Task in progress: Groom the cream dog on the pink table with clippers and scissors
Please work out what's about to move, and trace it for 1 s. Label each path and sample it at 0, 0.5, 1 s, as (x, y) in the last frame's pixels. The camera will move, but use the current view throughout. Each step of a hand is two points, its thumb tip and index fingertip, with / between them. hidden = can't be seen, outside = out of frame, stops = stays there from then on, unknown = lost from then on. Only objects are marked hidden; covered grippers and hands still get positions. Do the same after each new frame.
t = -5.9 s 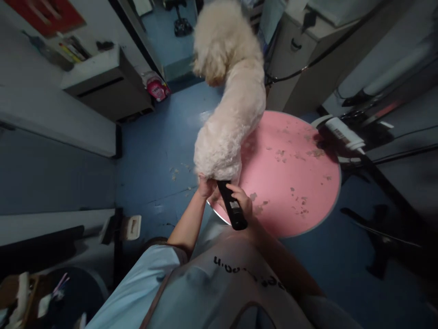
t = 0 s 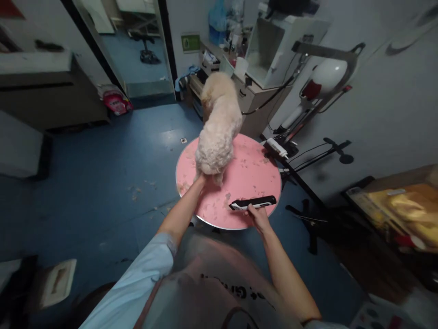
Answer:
black electric hair clippers: (253, 203) (265, 190) (252, 163)
right hand: (248, 204)/(249, 201) (257, 188)/(261, 186) (239, 161)/(244, 160)

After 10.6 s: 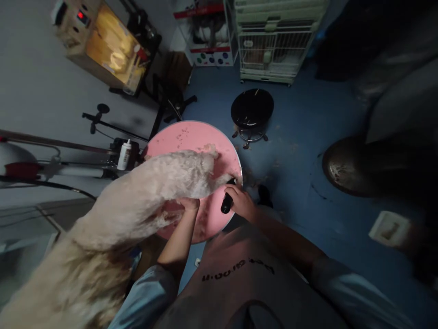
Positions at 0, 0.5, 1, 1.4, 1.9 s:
black electric hair clippers: (229, 196) (212, 220) (210, 204) (221, 190) (223, 188)
cream fluffy dog: hidden hidden (135, 203) (138, 209) (137, 217)
right hand: (229, 201)/(220, 194) (212, 216)/(206, 209) (210, 207)/(204, 200) (220, 196)/(216, 186) (224, 189)/(219, 181)

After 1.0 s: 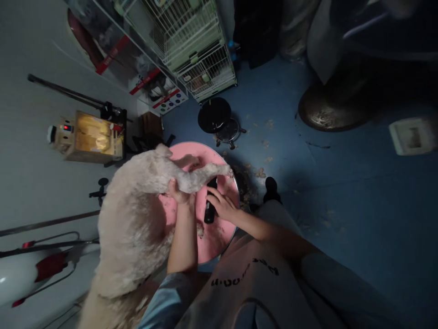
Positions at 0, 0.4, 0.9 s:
black electric hair clippers: (211, 201) (212, 184) (211, 180)
left hand: (172, 177)/(185, 165) (170, 174)/(177, 164) (164, 172)/(173, 161)
right hand: (212, 204)/(203, 201) (214, 189)/(207, 183) (213, 180)/(205, 176)

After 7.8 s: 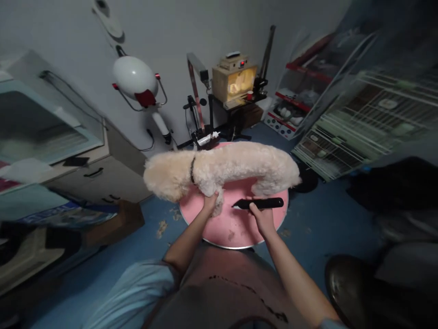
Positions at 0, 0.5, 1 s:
black electric hair clippers: (259, 204) (249, 183) (232, 172)
right hand: (249, 202)/(252, 198) (234, 178)/(239, 175) (224, 174)/(228, 170)

